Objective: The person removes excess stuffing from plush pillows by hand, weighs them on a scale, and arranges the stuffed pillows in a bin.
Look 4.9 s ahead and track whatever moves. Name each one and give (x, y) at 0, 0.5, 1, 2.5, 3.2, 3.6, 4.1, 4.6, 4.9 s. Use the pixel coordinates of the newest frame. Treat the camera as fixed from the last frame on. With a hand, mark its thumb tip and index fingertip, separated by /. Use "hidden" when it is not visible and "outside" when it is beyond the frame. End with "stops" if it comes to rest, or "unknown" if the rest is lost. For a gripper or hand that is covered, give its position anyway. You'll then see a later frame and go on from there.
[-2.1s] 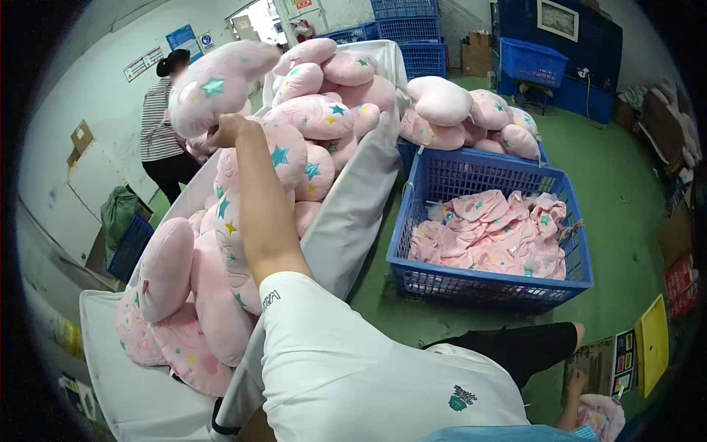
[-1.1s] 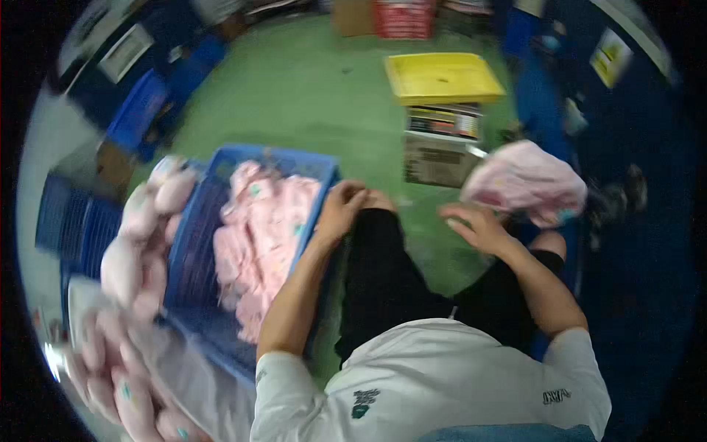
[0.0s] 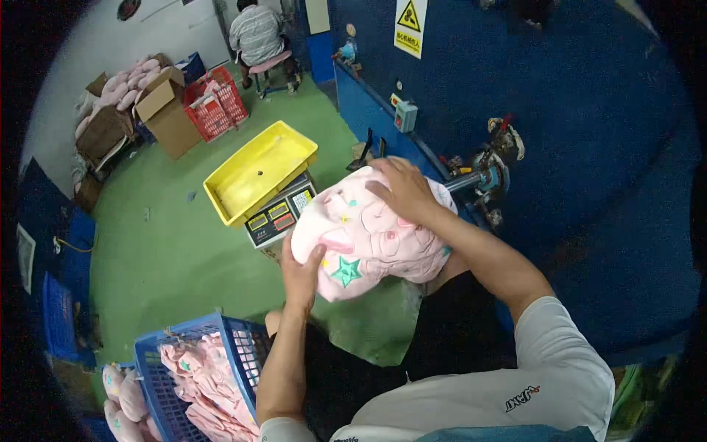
pink heart-shaped embroidered pillow: (373, 234) (378, 223) (371, 223) (361, 218) (359, 218) (369, 220) (377, 230) (359, 215) (349, 214)
left hand: (322, 251)/(300, 231) (332, 251)/(305, 225) (316, 242)/(289, 221) (334, 264)/(318, 241) (311, 237)/(280, 219) (316, 240)/(287, 218) (334, 252)/(297, 228) (310, 235)/(278, 211) (305, 236)/(281, 219)
right hand: (369, 180)/(378, 170) (392, 169)/(403, 172) (396, 159)/(406, 167) (393, 119)/(397, 100) (402, 171)/(413, 181) (406, 174)/(417, 184) (403, 171)/(412, 178) (405, 162)/(417, 174) (405, 164)/(416, 176)

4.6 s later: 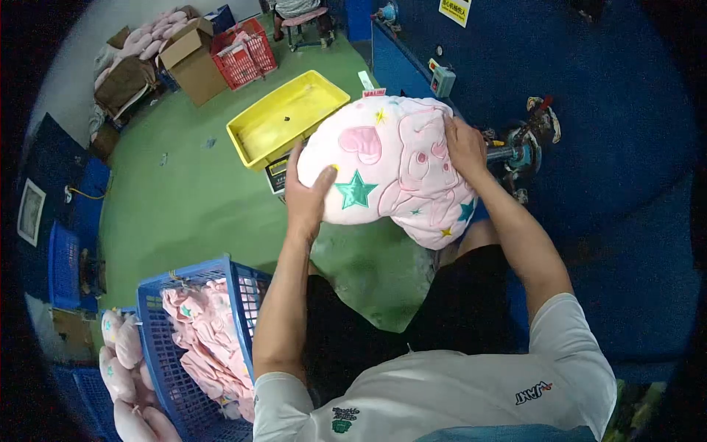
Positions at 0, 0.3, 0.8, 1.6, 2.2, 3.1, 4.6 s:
pink heart-shaped embroidered pillow: (391, 166) (381, 163) (384, 172) (348, 163) (370, 129) (349, 153) (352, 217)
left hand: (336, 180)/(305, 153) (331, 181)/(306, 162) (333, 199)/(304, 178) (357, 193)/(348, 188) (359, 139)/(354, 135) (372, 197)/(360, 185) (379, 255)/(368, 243)
right hand: (442, 122)/(452, 137) (442, 124)/(451, 138) (439, 128)/(450, 135) (405, 122)/(418, 130) (426, 116)/(432, 120) (417, 132)/(428, 134) (394, 167)/(397, 152)

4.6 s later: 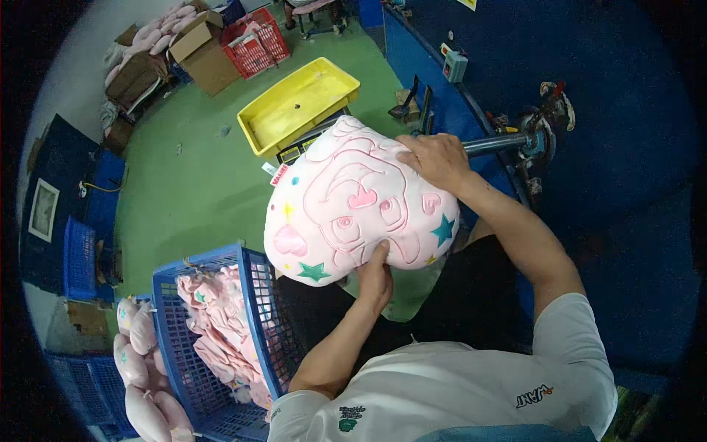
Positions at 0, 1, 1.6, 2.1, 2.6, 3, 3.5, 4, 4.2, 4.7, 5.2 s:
pink heart-shaped embroidered pillow: (358, 204) (303, 140) (287, 106) (282, 99) (282, 99) (279, 113) (330, 172) (351, 157) (348, 147) (342, 133) (290, 157)
left hand: (385, 243)/(376, 230) (282, 172)/(283, 165) (266, 130)/(279, 135) (323, 213)/(324, 215) (243, 141)/(240, 141) (240, 133)/(258, 126) (319, 211)/(328, 204) (351, 190)/(353, 184) (357, 193)/(350, 183) (328, 174)/(325, 158) (271, 196)/(270, 186)
right hand: (401, 154)/(404, 138) (401, 149)/(413, 142) (401, 149)/(411, 144) (403, 140)/(415, 142) (348, 51)/(362, 63) (299, 109)/(310, 102) (386, 212)/(391, 184) (409, 185)/(419, 181) (419, 189)/(429, 188) (395, 183)/(404, 180) (331, 205)/(337, 183)

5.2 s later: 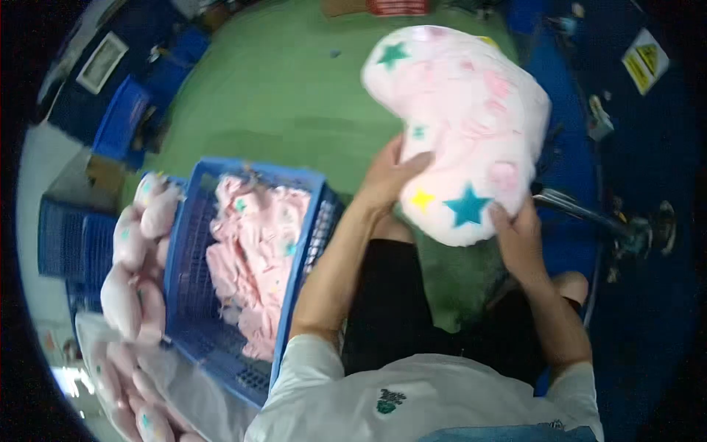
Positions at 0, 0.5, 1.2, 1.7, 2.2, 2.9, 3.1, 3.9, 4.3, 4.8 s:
pink heart-shaped embroidered pillow: (462, 127) (465, 63) (464, 64) (459, 64) (386, 258) (358, 257) (365, 254) (384, 261) (385, 252) (382, 250)
wad of white stuffing: hidden hidden hidden hidden hidden hidden hidden (468, 297) (455, 281) (500, 282)
left hand: (430, 159)/(421, 143) (450, 89)/(434, 78) (443, 184)/(434, 172) (440, 66)/(426, 63) (360, 232)/(351, 199) (378, 270)/(345, 211) (396, 266)/(362, 208) (399, 249)/(379, 203) (398, 240)/(376, 195) (386, 234)/(364, 192)
right hand: (493, 208)/(502, 187) (527, 98)/(523, 101) (534, 99)/(532, 107) (502, 61)/(500, 72) (428, 289)/(429, 281) (412, 266)/(404, 254) (436, 275)/(427, 266) (477, 296)/(465, 300) (467, 285)/(467, 272) (522, 262)/(516, 247)

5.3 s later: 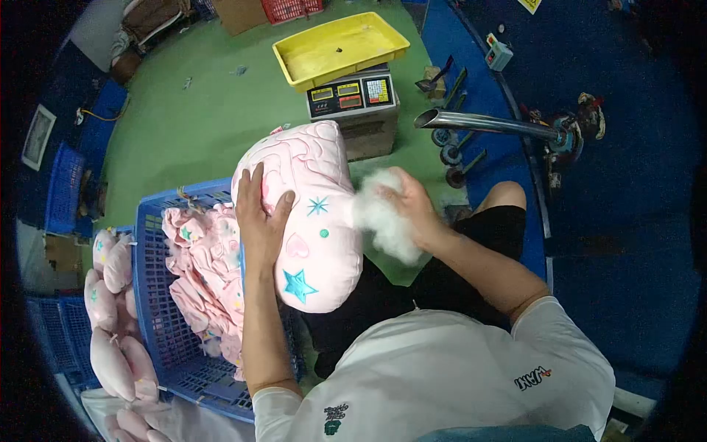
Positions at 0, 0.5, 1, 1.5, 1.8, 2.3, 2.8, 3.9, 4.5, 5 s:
pink heart-shaped embroidered pillow: (298, 212) (298, 219) (297, 220) (316, 207) (315, 206) (295, 222) (300, 212) (307, 222) (288, 219) (272, 242)
wad of white stuffing: (387, 215) (341, 246) (380, 253) (538, 310) hidden hidden hidden hidden hidden hidden
left hand: (290, 196)/(262, 166) (290, 202)/(260, 169) (320, 238)/(291, 174) (319, 226)/(303, 167) (318, 222)/(304, 166) (315, 237)/(287, 188) (314, 219)/(285, 177) (320, 197)/(283, 158) (338, 270)/(292, 235) (269, 301)/(266, 281)
right hand: (376, 198)/(375, 181) (353, 254)/(345, 244) (348, 246)/(352, 246) (520, 297)/(511, 294) (537, 346)/(527, 340) (330, 246)/(317, 227) (349, 225)/(345, 232) (377, 237)/(371, 230) (345, 234)/(352, 241) (337, 212)/(332, 203)

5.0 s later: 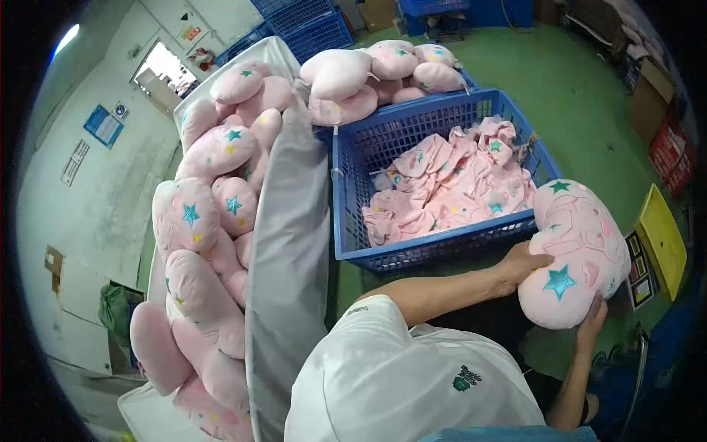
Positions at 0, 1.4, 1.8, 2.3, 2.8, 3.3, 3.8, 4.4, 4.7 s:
pink heart-shaped embroidered pillow: (574, 252) (149, 283) stops
left hand: (550, 262)/(552, 254) (458, 167)/(455, 162) (451, 196)/(448, 189) (437, 234)/(425, 233) (463, 222)/(453, 221) (499, 219)/(481, 207) (356, 286)/(349, 300) (159, 361)/(156, 388) (154, 348)/(127, 336)
right hand: (594, 296)/(592, 289) (562, 337)/(559, 344) (557, 336)/(554, 343) (572, 309)/(566, 310) (544, 306)/(540, 305) (590, 294)/(586, 296) (595, 200)/(596, 209) (439, 149)/(441, 156) (300, 230)/(307, 235)

